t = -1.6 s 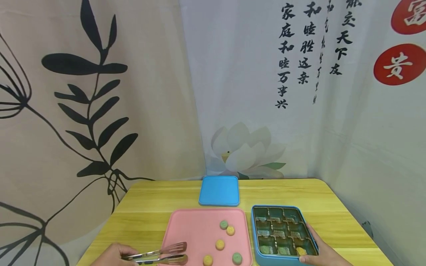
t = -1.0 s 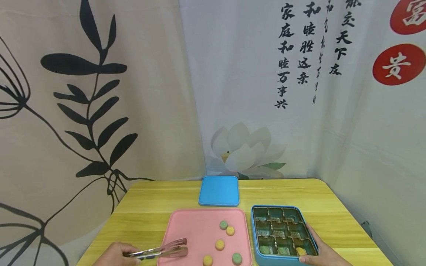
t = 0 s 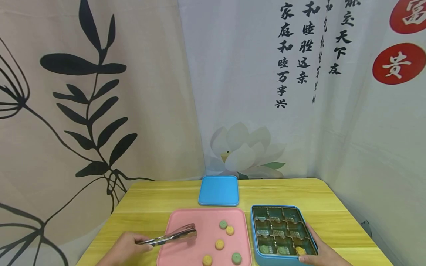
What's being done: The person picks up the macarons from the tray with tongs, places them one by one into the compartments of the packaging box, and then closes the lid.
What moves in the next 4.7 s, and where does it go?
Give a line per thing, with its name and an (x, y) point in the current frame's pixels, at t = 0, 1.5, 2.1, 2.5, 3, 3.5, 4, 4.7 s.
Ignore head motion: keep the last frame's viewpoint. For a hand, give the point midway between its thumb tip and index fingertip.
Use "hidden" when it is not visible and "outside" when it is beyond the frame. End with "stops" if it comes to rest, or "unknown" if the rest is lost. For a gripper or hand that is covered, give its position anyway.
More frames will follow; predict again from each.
metal tongs: (166, 237) (214, 215) (233, 213) (241, 215) (243, 218) (241, 216) (233, 212) (214, 213)
pink macaron: (192, 233) (236, 215) (255, 213) (263, 214) (264, 217) (265, 233) stops
left hand: (149, 246) (197, 221) (216, 218) (223, 221) (225, 224) (223, 222) (216, 217) (198, 217)

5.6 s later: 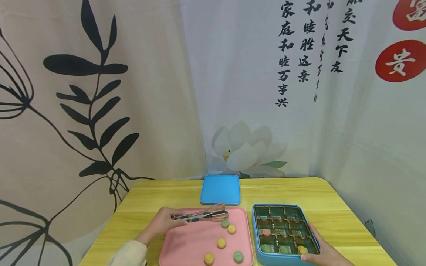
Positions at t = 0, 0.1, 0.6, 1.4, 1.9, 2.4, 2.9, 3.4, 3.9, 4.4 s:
metal tongs: (200, 216) (199, 217) (195, 226) (195, 240) (196, 242) (194, 241) (194, 239) (194, 234) (204, 225) (217, 218)
yellow macaron: (222, 243) (222, 243) (222, 243) (222, 243) (221, 244) (219, 241) (218, 238) (218, 232) (226, 222) (240, 214)
left hand: (184, 219) (183, 221) (178, 232) (176, 245) (179, 247) (177, 248) (176, 246) (178, 242) (187, 232) (201, 224)

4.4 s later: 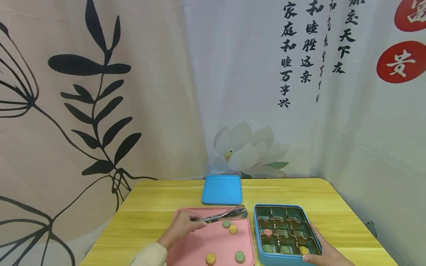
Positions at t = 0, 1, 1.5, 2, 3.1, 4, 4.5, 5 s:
metal tongs: (219, 217) (250, 215) (259, 219) (256, 216) (234, 213) (209, 216) (199, 222) (189, 231)
yellow macaron: (242, 214) (273, 215) (283, 232) stops
left hand: (202, 223) (231, 222) (240, 225) (237, 222) (218, 218) (192, 221) (182, 228) (172, 237)

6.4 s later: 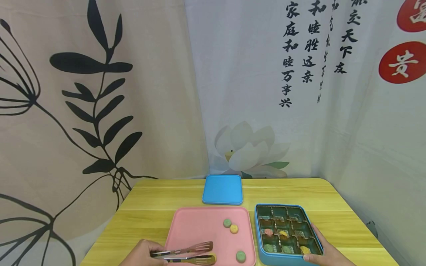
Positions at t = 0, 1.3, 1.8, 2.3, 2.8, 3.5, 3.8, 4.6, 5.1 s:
metal tongs: (184, 254) (185, 245) (190, 238) (202, 228) (216, 220) (234, 215) (244, 214) (271, 220) (278, 223)
yellow macaron: (211, 259) (209, 242) (215, 234) (226, 224) (239, 216) (256, 212) (267, 212) (294, 220) (300, 233)
left hand: (164, 259) (166, 254) (174, 246) (185, 236) (200, 227) (217, 221) (228, 222) (251, 227) (258, 229)

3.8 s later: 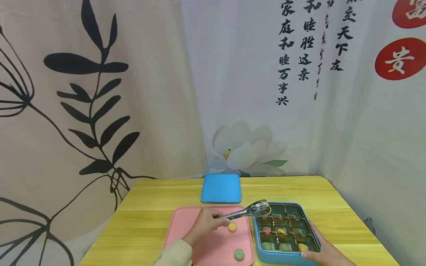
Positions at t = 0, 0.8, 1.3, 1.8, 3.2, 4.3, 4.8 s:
metal tongs: (242, 213) (269, 218) (276, 221) (274, 218) (246, 206) (222, 213) (214, 225)
yellow macaron: (265, 211) (292, 218) (298, 231) stops
left hand: (226, 221) (249, 226) (256, 228) (254, 224) (231, 211) (205, 221) (197, 232)

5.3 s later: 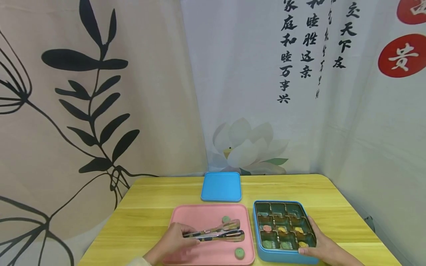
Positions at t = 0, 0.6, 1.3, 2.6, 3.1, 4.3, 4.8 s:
metal tongs: (214, 233) (212, 240) (212, 245) (211, 242) (211, 235) (228, 210) (240, 205)
green macaron: (240, 253) (240, 253) (240, 253) (236, 241) (234, 232) (249, 206) (261, 201)
left hand: (196, 240) (194, 247) (193, 250) (193, 248) (194, 242) (213, 218) (224, 213)

